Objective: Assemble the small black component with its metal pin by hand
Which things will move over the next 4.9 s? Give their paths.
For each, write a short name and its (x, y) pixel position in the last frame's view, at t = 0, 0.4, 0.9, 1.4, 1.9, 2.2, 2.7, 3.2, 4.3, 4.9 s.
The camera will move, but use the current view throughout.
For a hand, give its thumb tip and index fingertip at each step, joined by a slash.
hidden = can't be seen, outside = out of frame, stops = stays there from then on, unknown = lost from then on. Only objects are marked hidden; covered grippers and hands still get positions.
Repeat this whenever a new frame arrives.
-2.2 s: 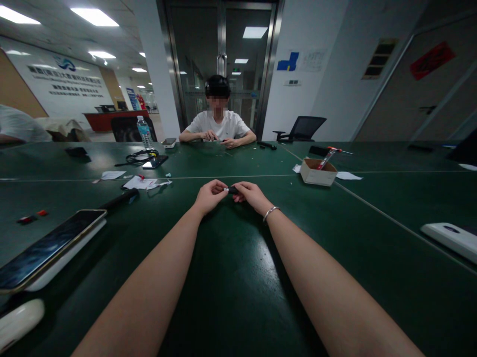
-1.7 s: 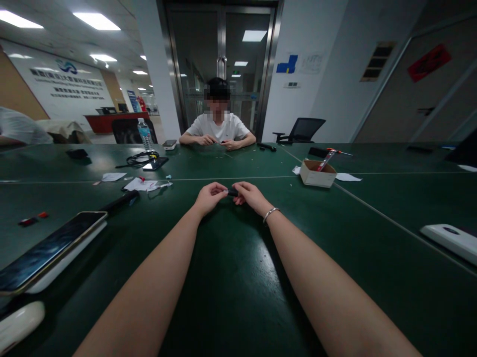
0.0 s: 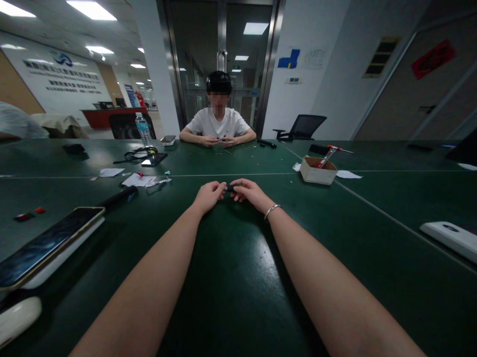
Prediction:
left hand: (226, 184)/(223, 193) (225, 187)/(226, 182) (226, 188)/(228, 183) (225, 185)/(227, 186) (226, 187)/(225, 188) (227, 186)/(226, 186) (227, 188)/(226, 187) (218, 180)/(218, 189) (218, 179)/(219, 192) (223, 183)/(223, 194)

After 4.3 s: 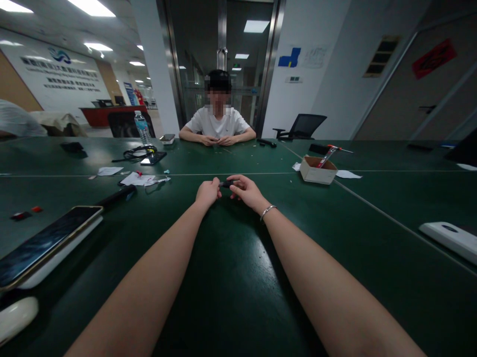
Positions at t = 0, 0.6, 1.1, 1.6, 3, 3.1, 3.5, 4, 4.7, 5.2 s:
left hand: (217, 178)/(218, 192) (223, 182)/(222, 193) (223, 184)/(225, 184) stops

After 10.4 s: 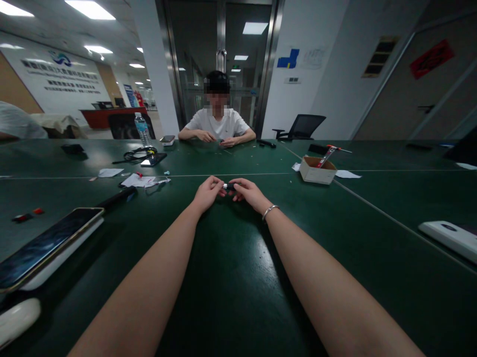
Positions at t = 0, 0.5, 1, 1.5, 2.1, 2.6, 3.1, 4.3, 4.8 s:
left hand: (226, 182)/(222, 184) (225, 181)/(221, 183) (223, 185)/(221, 183) (225, 187)/(222, 184) (222, 187)/(222, 183) (225, 184)/(222, 183) (225, 183)/(224, 185) (216, 178)/(218, 187) (221, 180)/(220, 188)

